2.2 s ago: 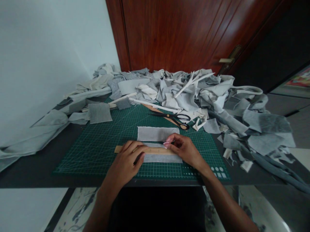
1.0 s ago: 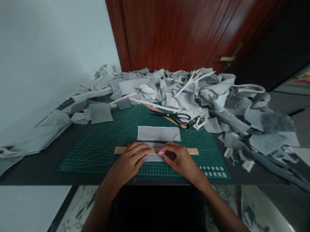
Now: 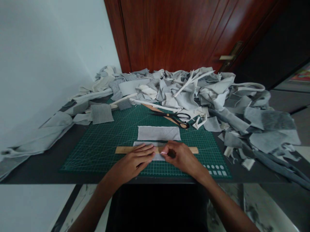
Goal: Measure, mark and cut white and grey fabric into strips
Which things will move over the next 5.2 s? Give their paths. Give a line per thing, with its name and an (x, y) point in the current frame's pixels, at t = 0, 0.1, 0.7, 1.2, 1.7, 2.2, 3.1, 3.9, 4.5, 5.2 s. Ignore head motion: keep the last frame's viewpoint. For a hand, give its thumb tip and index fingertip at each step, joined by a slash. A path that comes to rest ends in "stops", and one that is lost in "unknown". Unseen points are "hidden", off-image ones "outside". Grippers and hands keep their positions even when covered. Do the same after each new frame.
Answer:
pink tailor's chalk: (163, 153) (166, 153) (178, 153) (185, 153) (183, 154) (176, 153) (187, 153) (151, 152) (143, 153) (168, 153)
left hand: (150, 161)/(159, 156) (150, 161)/(159, 156) (150, 161)/(159, 156) (150, 161)/(159, 156) (150, 159)/(159, 155) (150, 158)/(158, 155) (150, 159)/(159, 155) (132, 157)/(141, 150) (131, 158)/(142, 152) (131, 157)/(141, 154)
right hand: (164, 155)/(164, 156) (167, 155)/(166, 156) (178, 154)/(179, 156) (186, 153)/(186, 156) (182, 154)/(183, 157) (175, 154)/(176, 157) (186, 154)/(186, 155) (152, 154)/(152, 156) (145, 156)/(142, 156) (169, 154)/(169, 156)

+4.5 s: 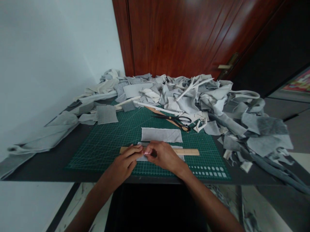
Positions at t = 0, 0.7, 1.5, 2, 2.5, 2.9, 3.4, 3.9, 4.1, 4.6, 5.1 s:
wooden ruler: (159, 151) (159, 151) (161, 151) (165, 151) (161, 151) (158, 151) (159, 151) (160, 151) (159, 151) (158, 151) (160, 160)
pink tailor's chalk: (147, 153) (171, 154) (141, 153) (135, 154) (142, 154) (155, 154) (175, 154) (199, 135) (199, 135) hidden hidden
left hand: (135, 158)/(146, 152) (135, 157)/(144, 155) (136, 157)/(142, 142) (135, 158)/(137, 137) (135, 158)/(141, 144) (135, 158)/(142, 145) (135, 158)/(141, 145) (136, 156)/(140, 147) (134, 153)/(135, 145) (134, 153)/(138, 145) (128, 151)/(135, 153)
right hand: (148, 156)/(147, 156) (172, 155)/(172, 157) (143, 155)/(141, 156) (137, 155)/(135, 156) (145, 156)/(141, 156) (156, 156)/(154, 156) (175, 154)/(175, 157) (198, 134)/(199, 132) (199, 133)/(200, 131) (186, 126)/(183, 121) (181, 128)/(178, 121)

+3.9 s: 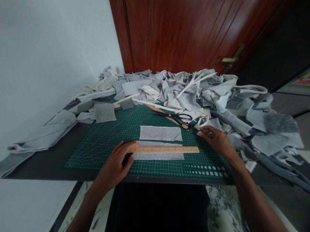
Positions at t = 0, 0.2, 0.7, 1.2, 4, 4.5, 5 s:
wooden ruler: (158, 150) (158, 149) (157, 150) (159, 158) (156, 143) stops
black-handled scissors: (173, 116) (173, 116) (172, 115) (171, 116) hidden hidden (211, 157)
left hand: (133, 155)/(138, 145) (131, 152)/(133, 144) (131, 152)/(136, 144) (125, 150)/(132, 152) (182, 177)/(187, 167) stops
right hand: (198, 132)/(199, 130) (199, 131)/(200, 129) (186, 124)/(183, 119) (181, 126)/(178, 118) unknown

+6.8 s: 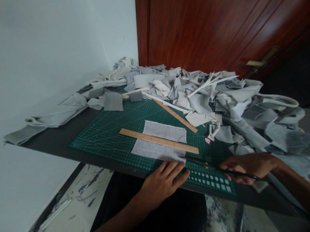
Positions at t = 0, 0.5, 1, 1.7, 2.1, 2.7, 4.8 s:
black-handled scissors: (215, 168) (209, 164) (206, 164) (204, 165) (204, 164) (203, 162) hidden
right hand: (244, 191)/(232, 181) (237, 190)/(225, 178) (221, 185)/(224, 175) (212, 183)/(221, 175) (211, 182)/(222, 172) (211, 180)/(222, 169) unknown

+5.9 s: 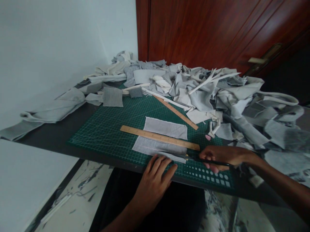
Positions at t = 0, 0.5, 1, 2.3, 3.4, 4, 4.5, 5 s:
black-handled scissors: (194, 158) (189, 157) (184, 157) (183, 155) (172, 152) (171, 152) (170, 151) (166, 151)
right hand: (202, 166)/(212, 170) (200, 170)/(205, 169) (194, 173)/(201, 166) (192, 168)/(200, 165) (182, 169)/(188, 162) (181, 169)/(185, 162) (180, 167)/(185, 161) (175, 168)/(181, 160)

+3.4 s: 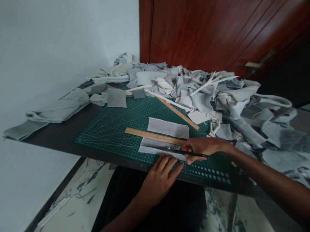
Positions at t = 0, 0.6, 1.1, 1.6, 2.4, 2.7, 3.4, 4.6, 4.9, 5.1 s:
black-handled scissors: (175, 151) (175, 150) (173, 150) (171, 149) (204, 106) (204, 108) (206, 108) (213, 113) stops
narrow grey fabric strip: hidden hidden hidden (160, 153) (168, 155) (167, 153) (161, 165) (152, 102) stops
left hand: (178, 176)/(183, 164) (178, 176)/(183, 164) (178, 175)/(183, 164) (177, 175)/(183, 163) (169, 173)/(180, 164) (166, 169)/(175, 158) (161, 170)/(168, 168) (158, 120)/(159, 119) (158, 123)/(158, 121) (159, 126)/(159, 122)
right hand: (185, 166)/(190, 160) (185, 167)/(188, 160) (183, 165)/(187, 159) (179, 165)/(184, 159) (208, 115)/(206, 110) (209, 119)/(207, 112) (209, 119)/(207, 112) (184, 144)/(184, 137) (184, 143)/(184, 139) (184, 141)/(184, 137)

